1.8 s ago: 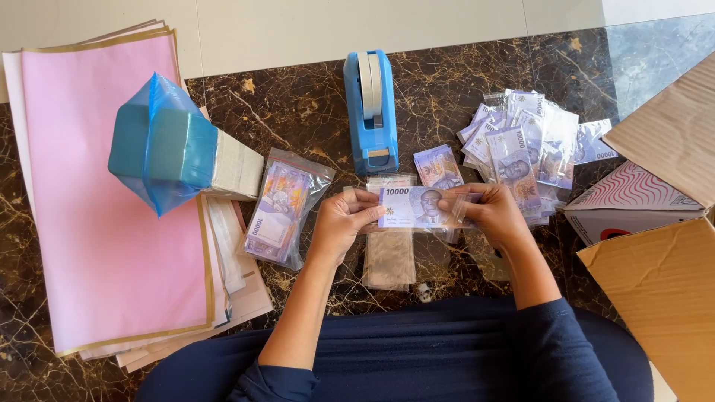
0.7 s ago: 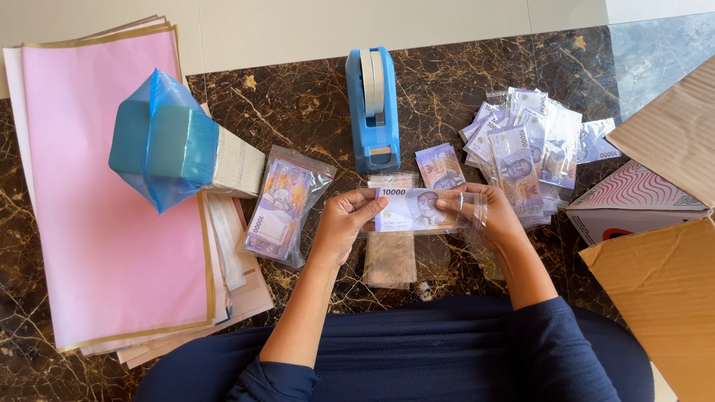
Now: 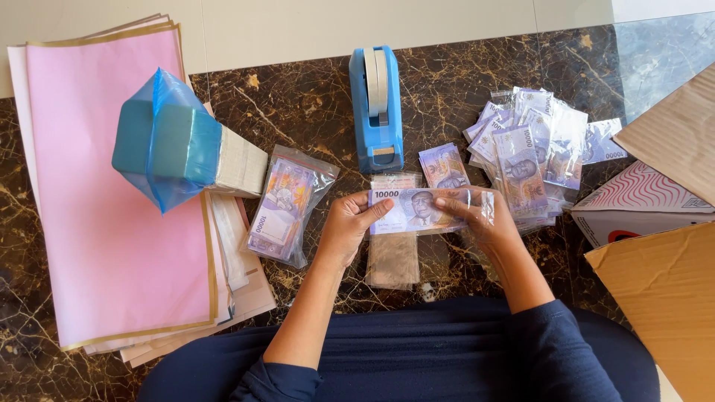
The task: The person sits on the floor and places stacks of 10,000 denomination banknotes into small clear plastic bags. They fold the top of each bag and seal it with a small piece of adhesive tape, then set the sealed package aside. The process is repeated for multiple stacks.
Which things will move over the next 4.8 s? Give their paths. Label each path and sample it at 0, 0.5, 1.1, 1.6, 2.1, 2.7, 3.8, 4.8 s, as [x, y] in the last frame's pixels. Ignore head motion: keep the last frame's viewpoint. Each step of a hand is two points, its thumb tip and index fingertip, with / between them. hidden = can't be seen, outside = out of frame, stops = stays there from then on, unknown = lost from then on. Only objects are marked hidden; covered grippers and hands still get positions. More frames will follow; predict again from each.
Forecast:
purple banknote in clear sleeve: [420, 210] [414, 207] [441, 200] [433, 191] [486, 154] [511, 123] stops
purple 10,000 banknote: [446, 175] [446, 175] [446, 175] [446, 175] [446, 175] [446, 175] [487, 192] [471, 162]
clear plastic sleeve: [393, 242] [393, 242] [393, 242] [393, 242] [393, 242] [393, 242] [397, 230] [406, 228]
left hand: [392, 200]/[391, 194] [389, 200]/[387, 194] [400, 202]/[414, 203] [393, 198]/[404, 190] [382, 196]/[392, 188] [396, 229]/[355, 199] [391, 220]/[404, 191] [414, 217]/[410, 217]
right hand: [430, 201]/[438, 201] [427, 195]/[432, 197] [410, 208]/[399, 199] [474, 177]/[452, 168] [533, 159]/[535, 152] [446, 214]/[462, 196] [495, 190]/[494, 176] [472, 186]/[478, 178]

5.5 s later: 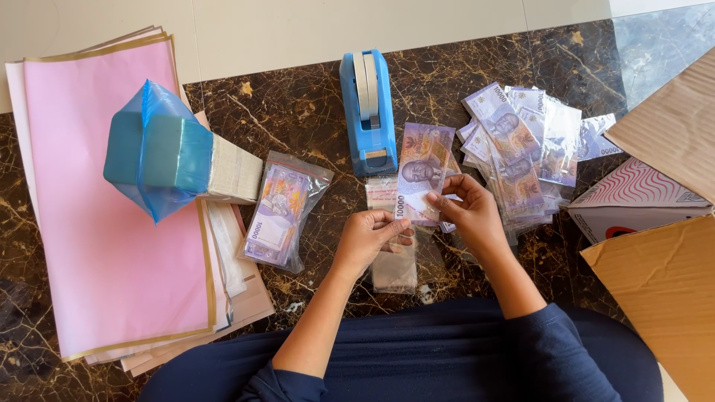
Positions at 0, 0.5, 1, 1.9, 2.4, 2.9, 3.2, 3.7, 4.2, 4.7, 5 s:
purple 10,000 banknote: [423, 172] [424, 183] [439, 217] [422, 231] [421, 236] [412, 246] [410, 245] [408, 238] [409, 237] [408, 216] [394, 203]
clear plastic sleeve: [407, 246] [396, 248] [395, 258] [396, 254] [406, 251] [401, 255] [404, 252] [401, 245] [402, 242] [397, 218] [383, 203]
left hand: [409, 222]/[406, 225] [407, 217]/[406, 222] [410, 239]/[409, 240] [410, 238]/[409, 237] [408, 245]/[410, 239] [411, 247]/[413, 240] [411, 245]/[413, 230] [407, 242]/[408, 231] [404, 243]/[406, 231] [407, 219]/[396, 199] [426, 229]/[412, 212]
right hand: [431, 197]/[441, 189] [419, 208]/[427, 197] [479, 204]/[479, 188] [449, 222]/[442, 207] [439, 236]/[434, 219] [437, 235]/[422, 215] [433, 238]/[418, 212] [433, 236]/[423, 202] [438, 214]/[433, 171] [443, 223]/[426, 194] [425, 220]/[416, 185]

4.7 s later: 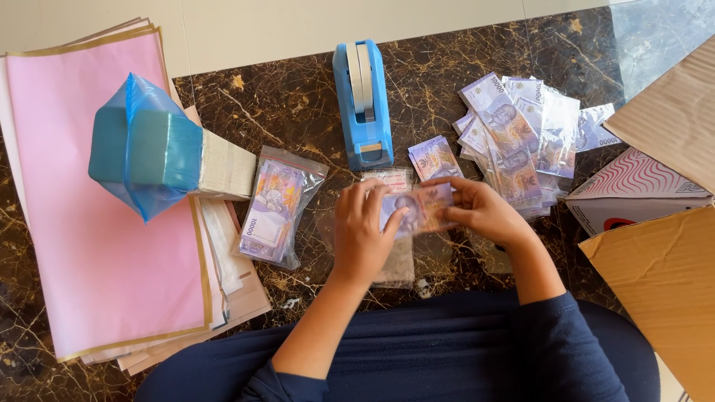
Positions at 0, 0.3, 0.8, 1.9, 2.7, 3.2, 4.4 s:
purple 10,000 banknote: [404, 211] [390, 198] [387, 195] [421, 182] [413, 194] [413, 197] [404, 191]
clear plastic sleeve: [392, 213] [378, 198] [376, 195] [402, 178] [406, 193] [415, 198] [411, 192]
left hand: [404, 214]/[392, 194] [423, 223]/[409, 206] [407, 216]/[403, 216] [438, 240]/[421, 253] [374, 192]/[361, 164] [374, 190]/[371, 173] [363, 184]/[365, 175]
right hand: [440, 217]/[422, 188] [422, 214]/[412, 179] [414, 209]/[411, 179] [434, 188]/[435, 182] [421, 192]/[422, 190] [428, 195]/[435, 192] [446, 185]/[444, 184]

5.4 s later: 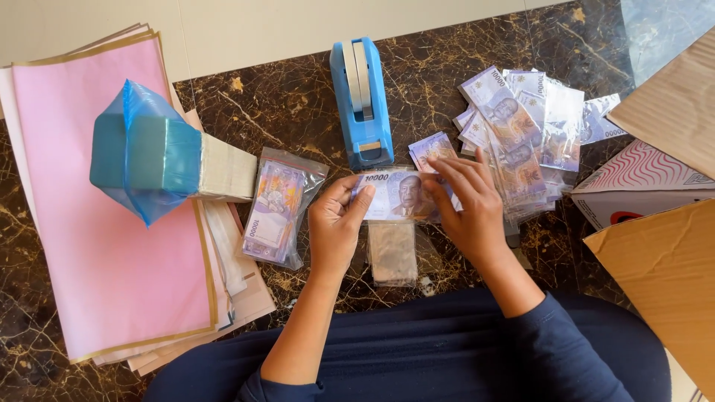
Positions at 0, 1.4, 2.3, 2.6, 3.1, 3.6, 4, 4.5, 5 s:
purple 10,000 banknote: [407, 195] [406, 170] [422, 170] [425, 170] [433, 172] [424, 175] [410, 174] [402, 172] [404, 173]
clear plastic sleeve: [409, 195] [405, 173] [421, 174] [424, 173] [431, 175] [423, 178] [410, 178] [399, 175] [401, 176]
left hand: [371, 190]/[372, 181] [418, 215]/[413, 188] [405, 207]/[400, 188] [402, 205]/[396, 186] [408, 212]/[404, 183] [412, 213]/[408, 195] [398, 210]/[415, 200] [411, 211]/[422, 206] [416, 212]/[423, 206]
right hand: [424, 183]/[427, 161] [424, 190]/[418, 187] [410, 202]/[414, 191] [412, 202]/[411, 198] [422, 194]/[421, 188] [420, 195]/[419, 193] [424, 198]/[422, 195] [421, 200]/[418, 196] [426, 199]/[424, 198]

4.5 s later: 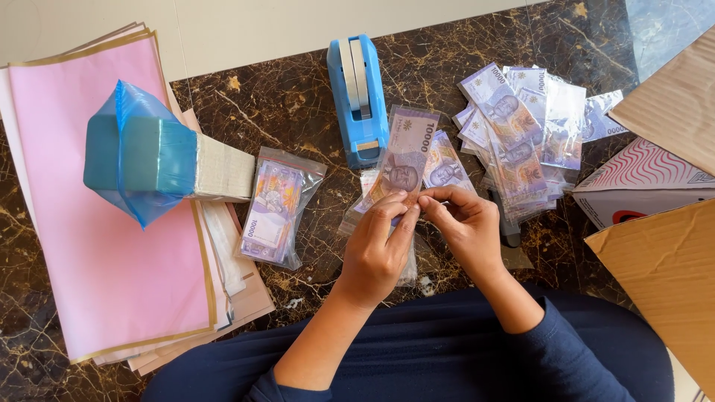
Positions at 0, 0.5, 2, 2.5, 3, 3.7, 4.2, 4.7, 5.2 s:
purple 10,000 banknote: [400, 172] [402, 173] [409, 172] [408, 172] [411, 171] [411, 171] [412, 185] [417, 192] [421, 192]
clear plastic sleeve: [398, 175] [400, 176] [406, 176] [405, 175] [408, 175] [407, 175] [410, 188] [415, 194] [419, 195]
left hand: [409, 212]/[420, 206] [414, 213]/[421, 207] [412, 213]/[420, 213] [413, 213]/[419, 211] [415, 214]/[422, 210] [415, 215]/[424, 210] [411, 215]/[420, 213] [405, 211]/[411, 206] [389, 202]/[372, 188]
right hand: [420, 200]/[417, 196] [425, 199]/[423, 198] [429, 206]/[427, 205] [424, 204]/[422, 204] [424, 202]/[423, 202] [427, 201]/[427, 203] [424, 206]/[425, 209] [419, 207]/[419, 210] [416, 205]/[421, 194]

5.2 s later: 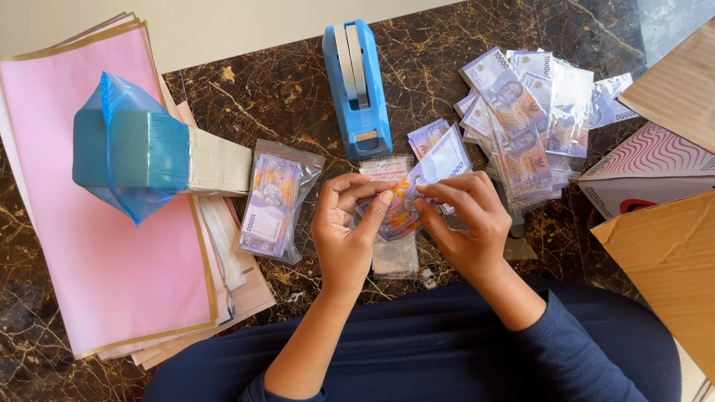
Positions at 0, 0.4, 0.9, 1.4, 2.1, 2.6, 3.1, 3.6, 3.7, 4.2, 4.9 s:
purple 10,000 banknote: [420, 183] [419, 180] [418, 182] [419, 184] [423, 184] [414, 189] [402, 198] [419, 193] stops
clear plastic sleeve: [418, 186] [417, 184] [416, 185] [417, 187] [421, 188] [413, 192] [403, 200] [416, 196] stops
left hand: [387, 195]/[370, 180] [389, 196]/[374, 186] [393, 196]/[379, 186] [394, 198]/[380, 187] [400, 202]/[385, 190] [411, 206]/[399, 199] [410, 210]/[401, 198] [400, 205]/[383, 193] stops
right hand: [416, 197]/[420, 185] [411, 203]/[405, 197] [409, 205]/[406, 187] [412, 203]/[406, 189] [417, 199]/[415, 186] [416, 201]/[418, 199] [421, 199]/[420, 207] [421, 197]/[421, 198] stops

